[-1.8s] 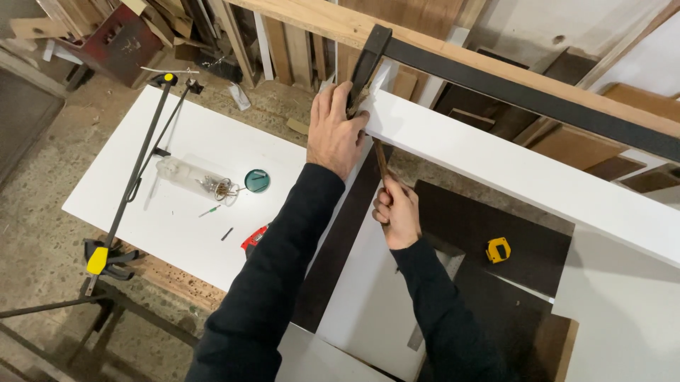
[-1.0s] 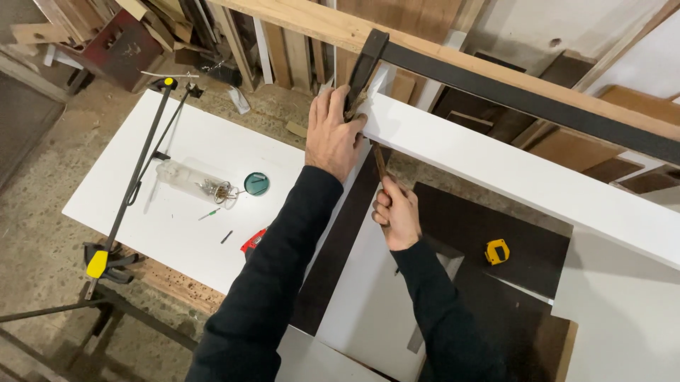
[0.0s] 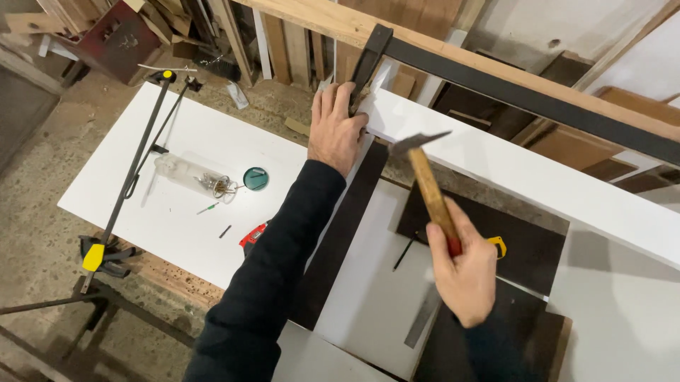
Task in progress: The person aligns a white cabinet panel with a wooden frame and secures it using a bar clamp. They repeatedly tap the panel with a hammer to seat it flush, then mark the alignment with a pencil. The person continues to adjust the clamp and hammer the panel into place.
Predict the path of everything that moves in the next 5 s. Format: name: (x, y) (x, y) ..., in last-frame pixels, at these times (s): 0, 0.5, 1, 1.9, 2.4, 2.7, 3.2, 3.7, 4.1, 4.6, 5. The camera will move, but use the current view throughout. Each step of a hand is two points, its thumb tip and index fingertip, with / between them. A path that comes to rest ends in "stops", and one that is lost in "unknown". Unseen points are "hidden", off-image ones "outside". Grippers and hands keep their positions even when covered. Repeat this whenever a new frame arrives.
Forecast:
wooden-handled hammer: (431, 193) (399, 140) (396, 140) (398, 138) (424, 140) (422, 137) (401, 141) (396, 143) (396, 144) (406, 131) (410, 117)
left hand: (362, 134)/(362, 126) (361, 134)/(357, 118) (365, 133)/(349, 119) (365, 134)/(351, 117) (365, 135)/(359, 130) (366, 139)/(359, 132) (364, 135)/(358, 125) (365, 134)/(354, 121) (366, 134)/(353, 123) (363, 134)/(360, 129) (362, 133)/(359, 131)
right hand: (429, 229)/(437, 201) (407, 168)/(412, 136) (406, 169)/(408, 137) (408, 168)/(411, 136) (427, 165)/(438, 135) (425, 162)/(434, 132) (412, 168)/(417, 138) (405, 172)/(406, 140) (406, 171)/(407, 141) (416, 162)/(421, 128) (418, 145)/(424, 111)

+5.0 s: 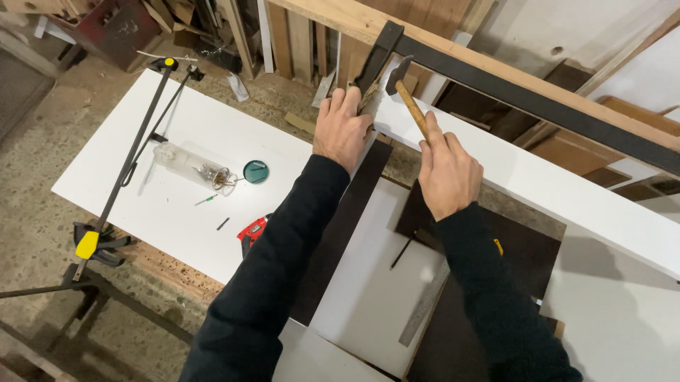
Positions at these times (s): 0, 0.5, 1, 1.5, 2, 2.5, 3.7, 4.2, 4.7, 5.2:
wooden-handled hammer: (418, 117) (419, 93) (396, 59) (397, 58) (432, 115) (391, 215) (379, 280) stops
black pencil with a green end: (402, 253) (402, 253) (402, 253) (402, 253) (402, 253) hidden (403, 253) (411, 172) (410, 156) (406, 147)
left hand: (368, 130)/(365, 129) (368, 129)/(365, 128) (369, 130)/(365, 128) (370, 130)/(366, 127) (371, 131)/(368, 127) (374, 131)/(368, 127) (366, 135)/(370, 126) (369, 134)/(370, 121) (376, 125)/(378, 117) (381, 134)/(380, 118)
right hand: (424, 144)/(432, 111) (420, 119)/(430, 101) (400, 76)/(404, 74) (402, 78)/(405, 74) (434, 137)/(432, 136) (393, 230)/(384, 236) (396, 249)/(402, 260) (419, 168)/(407, 165) (415, 153)/(407, 153) (416, 148)/(406, 149)

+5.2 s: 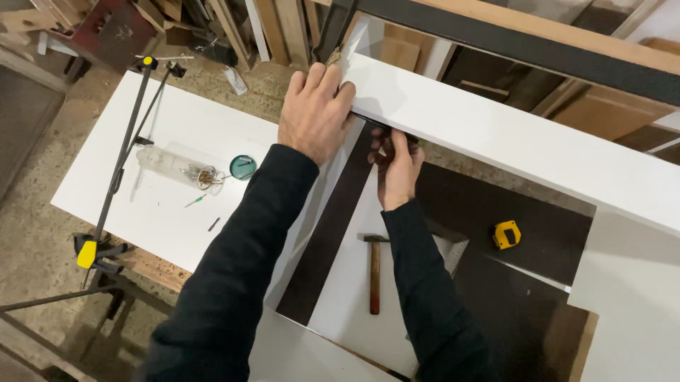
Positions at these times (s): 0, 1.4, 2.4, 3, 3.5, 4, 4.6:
left hand: (350, 116)/(344, 98) (325, 108)/(333, 93) (328, 112)/(334, 93) (348, 110)/(349, 91) (350, 104)/(342, 103) (355, 112)/(352, 68) (354, 111)/(351, 69)
right hand: (396, 126)/(386, 129) (381, 128)/(375, 122) (379, 126)/(368, 123) (383, 123)/(368, 126) (378, 121)/(365, 122) (371, 124)/(360, 124) (371, 123)/(361, 123)

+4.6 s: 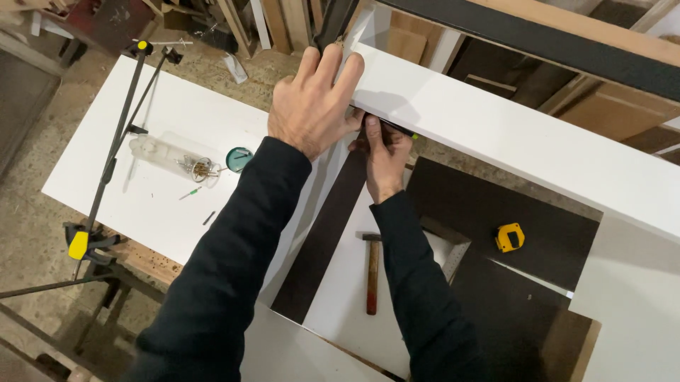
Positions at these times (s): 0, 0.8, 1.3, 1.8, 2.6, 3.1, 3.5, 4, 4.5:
left hand: (355, 104)/(352, 58) (355, 105)/(353, 58) (355, 105)/(353, 59) (356, 105)/(352, 60) (353, 106)/(351, 65) (362, 73)/(356, 38) (441, 26)/(409, 43) (428, 26)/(396, 53) (401, 54)/(389, 61)
right hand: (372, 117)/(361, 116) (371, 115)/(360, 115) (371, 114)/(361, 114) (372, 114)/(364, 111) (401, 107)/(395, 99) (393, 115)/(390, 110) (418, 111)/(405, 113) (414, 114)/(402, 111) (415, 109)/(400, 107)

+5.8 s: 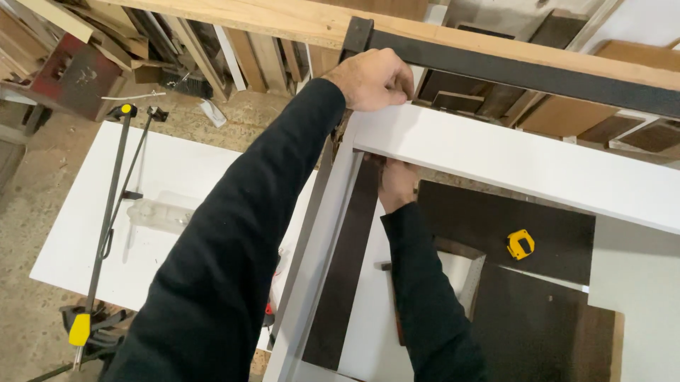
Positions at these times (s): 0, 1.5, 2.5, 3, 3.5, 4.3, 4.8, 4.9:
left hand: (402, 101)/(408, 94) (403, 90)/(410, 90) stops
right hand: (394, 143)/(396, 136) (404, 141)/(405, 133) (394, 140)/(403, 132) (403, 143)/(406, 133) (401, 141)/(403, 135) (410, 144)/(398, 134) (406, 139)/(401, 130) (405, 140)/(401, 131)

